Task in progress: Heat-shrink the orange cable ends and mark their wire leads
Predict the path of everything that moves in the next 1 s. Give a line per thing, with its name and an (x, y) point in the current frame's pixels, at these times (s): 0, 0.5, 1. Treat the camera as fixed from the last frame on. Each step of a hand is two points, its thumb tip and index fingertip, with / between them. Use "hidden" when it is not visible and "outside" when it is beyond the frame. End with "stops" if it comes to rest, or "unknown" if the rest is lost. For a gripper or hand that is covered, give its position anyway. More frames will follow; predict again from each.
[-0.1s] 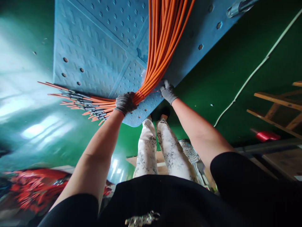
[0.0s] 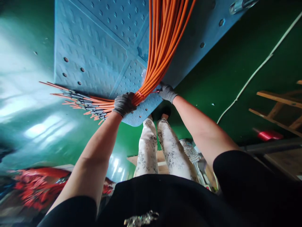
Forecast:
red tie string: (150, 93) (149, 99) (151, 100)
left hand: (135, 107)/(132, 96) (139, 104)/(135, 95) (149, 107)/(151, 101)
right hand: (157, 89)/(156, 86) (152, 106)/(154, 112) unknown

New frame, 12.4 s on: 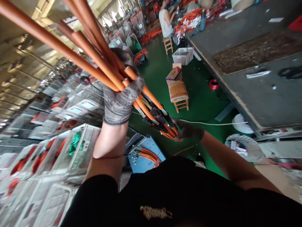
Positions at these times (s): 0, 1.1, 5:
bundle of orange cables: (158, 120) (161, 118) (137, 128)
left hand: (143, 82)/(126, 61) (151, 92)/(136, 85) (96, 83)/(87, 90)
right hand: (175, 139)/(170, 124) (169, 123)/(171, 123) (166, 135)/(170, 131)

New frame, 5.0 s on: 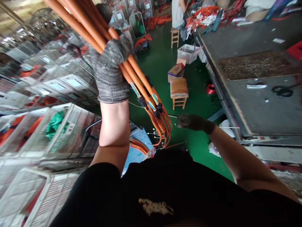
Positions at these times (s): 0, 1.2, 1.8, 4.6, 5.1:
bundle of orange cables: (156, 113) (161, 121) (196, 116) (228, 76) (240, 42)
right hand: (175, 127)/(177, 124) (159, 130)/(160, 128) (223, 89)/(216, 89) unknown

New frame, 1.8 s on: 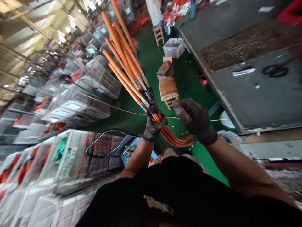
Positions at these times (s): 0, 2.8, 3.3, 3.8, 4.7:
bundle of orange cables: (165, 131) (208, 70) (217, 29) (210, 36) (219, 23)
left hand: (166, 122)/(160, 115) (204, 19)/(204, 19) (224, 4)/(221, 5) (210, 41)/(211, 43) (221, 50)/(226, 51)

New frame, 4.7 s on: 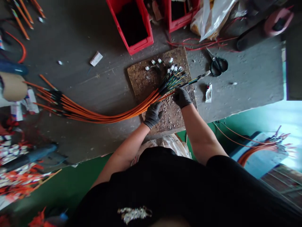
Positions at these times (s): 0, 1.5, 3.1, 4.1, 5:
bundle of orange cables: (116, 118) (122, 117) stops
small bunch of orange cables: hidden (141, 124) (142, 125) (145, 125) (150, 122)
left hand: (163, 111)/(161, 104) (142, 128)/(135, 130) (162, 116)/(164, 117) (151, 111)/(151, 115) (163, 100)/(163, 99)

